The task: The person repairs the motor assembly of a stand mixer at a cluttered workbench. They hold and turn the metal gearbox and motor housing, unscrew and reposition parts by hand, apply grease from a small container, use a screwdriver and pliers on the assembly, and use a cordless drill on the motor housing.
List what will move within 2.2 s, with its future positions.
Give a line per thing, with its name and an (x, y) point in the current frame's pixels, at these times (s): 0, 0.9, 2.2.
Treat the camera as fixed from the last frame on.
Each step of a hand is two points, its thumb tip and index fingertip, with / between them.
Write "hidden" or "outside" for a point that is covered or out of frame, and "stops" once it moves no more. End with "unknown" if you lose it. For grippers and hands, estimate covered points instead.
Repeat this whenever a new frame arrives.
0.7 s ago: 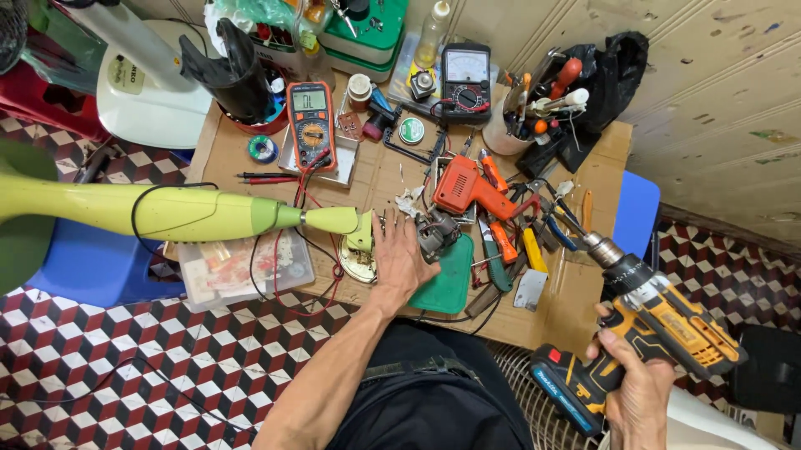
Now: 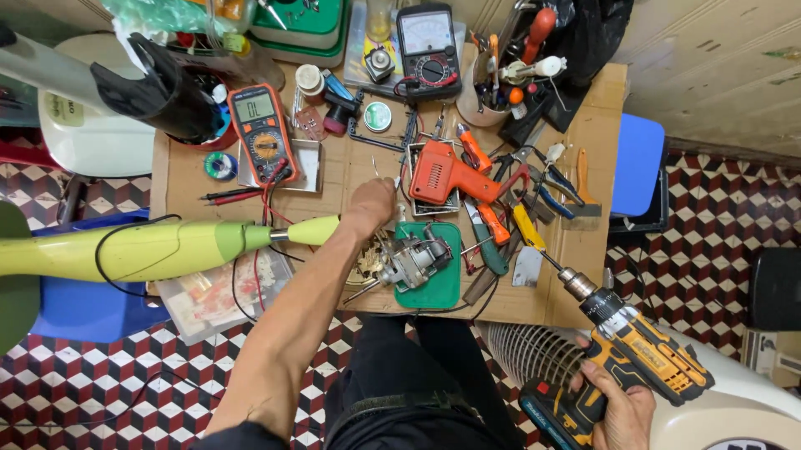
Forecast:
yellow and black cordless drill: (630, 354) (642, 293) (527, 255)
left hand: (389, 197)/(388, 193) (310, 285)/(321, 270) (354, 268)/(360, 264)
right hand: (585, 365)/(598, 339) (606, 326)/(611, 283) (516, 271)/(504, 262)

